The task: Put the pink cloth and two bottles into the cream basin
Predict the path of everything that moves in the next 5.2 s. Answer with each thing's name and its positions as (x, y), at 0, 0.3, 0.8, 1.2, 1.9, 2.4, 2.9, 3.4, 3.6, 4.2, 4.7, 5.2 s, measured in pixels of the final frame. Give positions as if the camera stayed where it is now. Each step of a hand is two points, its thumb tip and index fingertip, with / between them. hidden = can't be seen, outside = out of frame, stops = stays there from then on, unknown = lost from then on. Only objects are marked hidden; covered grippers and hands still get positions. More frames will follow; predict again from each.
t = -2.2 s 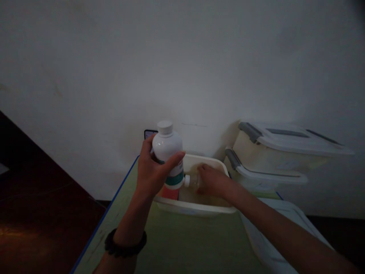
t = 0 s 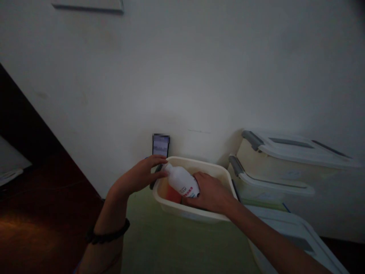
white bottle with teal label: (185, 185) (185, 179) (185, 178) (188, 179) (176, 169) (177, 170) (199, 182) (201, 186) (199, 184) (200, 189) (199, 194) (198, 192)
clear pump bottle: (207, 202) (207, 202) (207, 202) (207, 202) (204, 191) (200, 177) (227, 170) (221, 169) (224, 168) (219, 170) (217, 171) (214, 172)
left hand: (169, 173)/(171, 164) (169, 173)/(173, 160) (170, 175)/(173, 161) (169, 171)/(173, 157) (186, 169)/(177, 151) (181, 163)/(171, 148) (200, 168)/(187, 159) (203, 170)/(195, 162) (194, 159)/(190, 164) (189, 166)/(181, 157) (195, 187)/(191, 175) (188, 186)/(190, 178)
right hand: (184, 197)/(191, 183) (182, 189)/(188, 175) (180, 184)/(191, 178) (183, 190)/(192, 182) (203, 187)/(199, 179) (198, 186)/(202, 171) (226, 169)/(225, 167) (222, 167)/(221, 165) (223, 167)/(222, 165) (216, 170)/(220, 166) (214, 171)/(219, 165) (211, 174)/(216, 165)

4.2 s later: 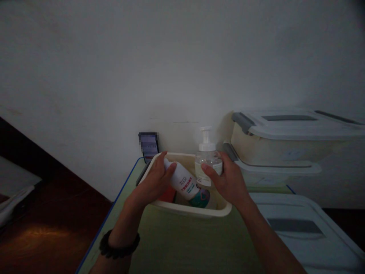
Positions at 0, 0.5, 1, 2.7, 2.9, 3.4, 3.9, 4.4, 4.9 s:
white bottle with teal label: (190, 186) (189, 192) (188, 189) hidden (184, 187) (187, 195) (188, 195) (188, 193) (186, 188)
clear pump bottle: (208, 163) (206, 164) (203, 165) (205, 166) (205, 163) (201, 166) (200, 166) (199, 168) (201, 163)
left hand: (174, 164)/(167, 154) (184, 184)/(181, 172) (177, 184)/(180, 174) unknown
right hand: (202, 164)/(208, 158) (200, 165)/(208, 157) (197, 169)/(205, 157) (198, 169)/(203, 159) (199, 167)/(203, 158) (196, 170)/(201, 160) (195, 171)/(201, 159) (194, 173)/(201, 160) (195, 169)/(202, 160)

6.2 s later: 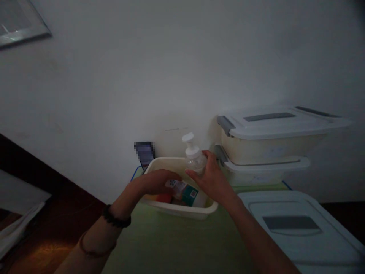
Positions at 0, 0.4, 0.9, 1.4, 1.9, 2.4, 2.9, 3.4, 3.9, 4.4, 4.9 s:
clear pump bottle: (195, 161) (196, 167) (195, 167) (197, 166) (186, 179) (183, 177) (186, 183) (187, 179) stops
cream basin: (179, 191) (179, 191) (179, 191) (174, 189) (173, 194) (174, 198) (180, 201) (177, 204) stops
right hand: (189, 169)/(201, 152) (187, 173)/(200, 154) (187, 174)/(199, 157) (189, 177)/(197, 155) (188, 186)/(178, 171) (173, 183)/(172, 173) (178, 189)/(175, 173) (183, 190)/(175, 173) (181, 191)/(179, 175) stops

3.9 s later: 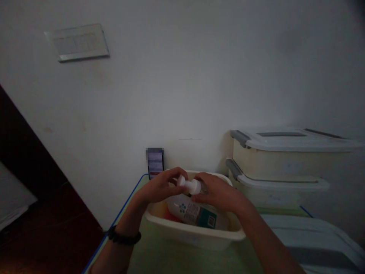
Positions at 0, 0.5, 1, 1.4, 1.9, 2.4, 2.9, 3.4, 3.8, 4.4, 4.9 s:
clear pump bottle: (201, 188) (200, 187) (200, 186) (200, 186) (202, 190) (200, 188) (201, 190) (200, 189) (200, 188) (204, 186) (201, 176)
left hand: (186, 189)/(187, 183) (186, 188)/(186, 173) (184, 189)/(186, 180) (188, 182)/(184, 185) (184, 179)/(184, 173) (180, 182)/(181, 177) (176, 183)/(181, 178) (177, 187)/(181, 182) (173, 182)/(177, 174) (177, 190)/(181, 193) (178, 189)/(180, 194)
right hand: (193, 198)/(192, 182) (192, 196)/(188, 181) (192, 196)/(189, 182) (193, 195)/(190, 183) (192, 181)/(193, 175) (199, 199)/(194, 180) (198, 185)/(196, 176) (208, 197)/(198, 177) (213, 198)/(206, 181) (209, 194)/(202, 174) (197, 186)/(197, 163)

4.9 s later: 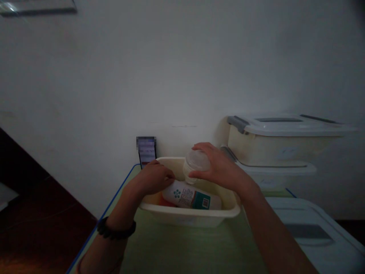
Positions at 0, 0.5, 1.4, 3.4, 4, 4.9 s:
clear pump bottle: (196, 164) (192, 167) (197, 167) (198, 169) (201, 166) (191, 176)
left hand: (172, 179)/(174, 184) (172, 180)/(173, 185) (173, 179)/(175, 180) (171, 186)/(170, 182) (163, 181)/(170, 177) (167, 188)/(170, 187)
right hand: (192, 175)/(192, 151) (190, 180)/(190, 152) (192, 171)/(194, 151) (192, 173)/(195, 155) (195, 171)/(199, 154) (195, 180)/(189, 161)

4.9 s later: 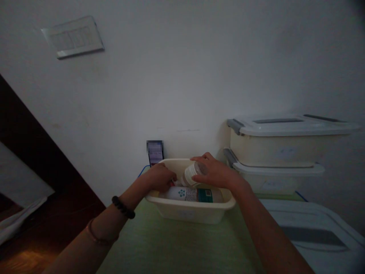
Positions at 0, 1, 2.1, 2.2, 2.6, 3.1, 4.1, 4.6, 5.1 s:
clear pump bottle: (192, 174) (193, 178) (194, 174) (196, 174) (194, 169) (195, 168) (195, 167) (193, 169) (191, 178)
left hand: (172, 185)/(175, 184) (173, 180)/(177, 179) (176, 172)/(176, 163) (177, 175)/(176, 167) (173, 185)/(175, 188) (174, 196)/(178, 190) (162, 202)/(170, 187) (169, 195)/(172, 196) (163, 182)/(164, 170)
right hand: (195, 178)/(191, 161) (197, 177)/(197, 170) (198, 187)/(198, 169) (199, 186)/(199, 171) (191, 177)/(199, 169) (191, 176)/(201, 168) (191, 175)/(200, 166) (191, 179)/(198, 167) (195, 181)/(193, 171)

